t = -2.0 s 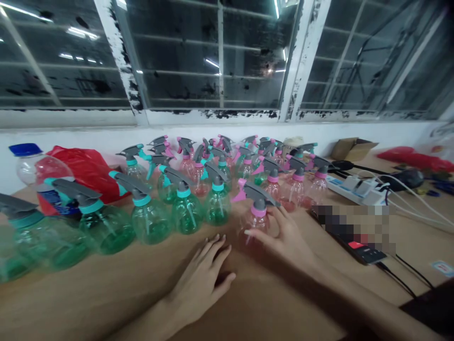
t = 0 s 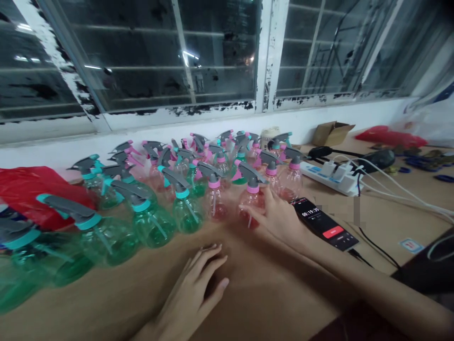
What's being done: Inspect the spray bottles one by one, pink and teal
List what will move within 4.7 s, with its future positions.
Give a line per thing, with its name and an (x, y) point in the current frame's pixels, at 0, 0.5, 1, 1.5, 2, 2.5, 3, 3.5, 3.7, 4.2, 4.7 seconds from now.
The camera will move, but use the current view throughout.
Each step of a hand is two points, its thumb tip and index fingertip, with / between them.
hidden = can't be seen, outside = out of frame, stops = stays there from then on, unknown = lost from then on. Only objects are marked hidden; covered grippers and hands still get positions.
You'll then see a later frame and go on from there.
pink spray bottle with grey trigger head: (252, 198) (235, 267) (216, 285) (200, 276) (189, 258) (194, 256) (187, 263) (184, 261) (188, 261) stops
left hand: (222, 279)/(227, 260) (235, 307)/(222, 253) (226, 334)/(217, 268) (202, 331)/(194, 261) unknown
right hand: (245, 206)/(259, 190) (221, 306)/(245, 264) (181, 291)/(178, 249) (179, 258)/(174, 246) (173, 244)/(165, 241) (183, 242)/(176, 241) (167, 247)/(178, 254) (168, 245)/(162, 232) (170, 247)/(165, 238) (171, 247)/(166, 235) (171, 246)/(175, 251)

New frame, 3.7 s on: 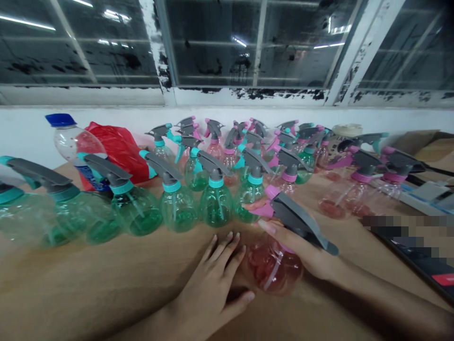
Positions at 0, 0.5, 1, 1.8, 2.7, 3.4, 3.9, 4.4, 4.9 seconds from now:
right hand: (262, 226)/(249, 215) (263, 227)/(251, 212) (265, 225)/(261, 232) (264, 230)/(250, 216) (264, 230)/(268, 240) (263, 232)/(246, 214) (263, 232)/(247, 211) (262, 231)/(246, 214) (265, 231)/(250, 227)

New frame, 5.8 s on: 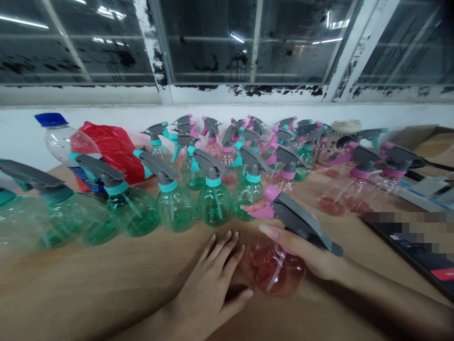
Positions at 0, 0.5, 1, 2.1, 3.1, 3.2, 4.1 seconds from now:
pink spray bottle with grey trigger head: (282, 248) (283, 248) (281, 246) (280, 248) (336, 198) (327, 190) (316, 182)
left hand: (250, 293)/(247, 248) (251, 293)/(247, 249) (249, 291)/(246, 249) (251, 291)/(246, 249) (262, 281)/(265, 249) (268, 281)/(273, 250) (288, 276)/(298, 251)
right hand: (261, 229)/(245, 212) (264, 229)/(254, 227) (263, 224)/(247, 207) (266, 244)/(257, 206) (333, 206)/(342, 187) (326, 195)/(333, 177) (377, 177)/(373, 178)

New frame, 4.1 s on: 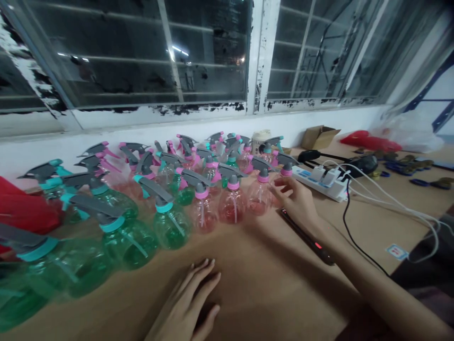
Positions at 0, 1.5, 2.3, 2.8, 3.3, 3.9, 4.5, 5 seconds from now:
pink spray bottle with grey trigger head: (262, 188) outside (178, 289) (168, 298) (167, 298) (166, 299) (167, 298) (172, 295)
left hand: (214, 306)/(221, 275) outside/(180, 302) outside/(155, 299) outside/(155, 301) outside/(155, 301) outside/(152, 302) outside/(157, 304) outside/(157, 304)
right hand: (271, 187)/(273, 186) outside/(99, 331) (150, 285)/(153, 286) (123, 308)/(118, 277) unknown

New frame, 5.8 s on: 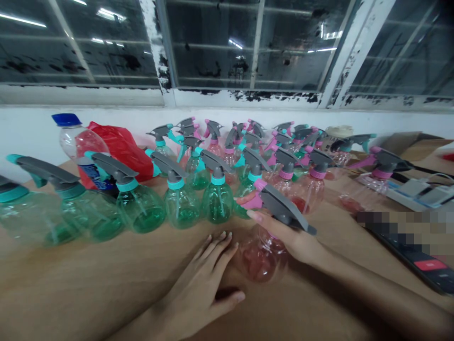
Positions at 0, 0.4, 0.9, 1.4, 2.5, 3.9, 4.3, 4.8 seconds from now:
right hand: (251, 216)/(246, 217) (250, 219)/(243, 208) (249, 220)/(242, 209) (251, 220)/(243, 209) (250, 218)/(242, 205) (251, 220)/(241, 202) (251, 219)/(252, 226) (249, 218)/(244, 202)

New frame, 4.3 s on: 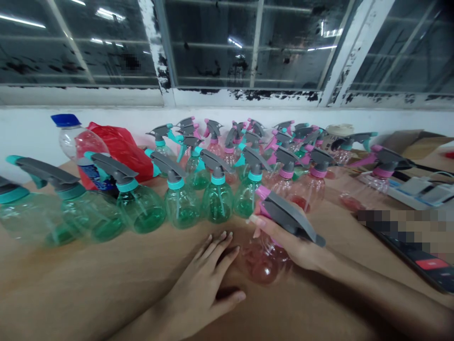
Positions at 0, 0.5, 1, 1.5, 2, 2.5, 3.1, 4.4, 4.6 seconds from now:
pink spray bottle with grey trigger head: (270, 242) (267, 238) (267, 237) (267, 238) (267, 238) (269, 237) (268, 237) (368, 197) (357, 184)
left hand: (243, 296)/(241, 251) (243, 296)/(240, 251) (244, 295)/(240, 251) (242, 296)/(240, 251) (243, 296)/(239, 251) (243, 296)/(240, 250) (242, 294)/(240, 250) (307, 269)/(314, 243) (306, 268)/(318, 241)
right hand: (251, 218)/(253, 225) (250, 218)/(244, 202) (251, 217)/(245, 206) (251, 218)/(245, 204) (250, 216)/(246, 207) (252, 219)/(247, 201) (253, 216)/(246, 199) (368, 191)/(365, 186) (356, 176)/(355, 173)

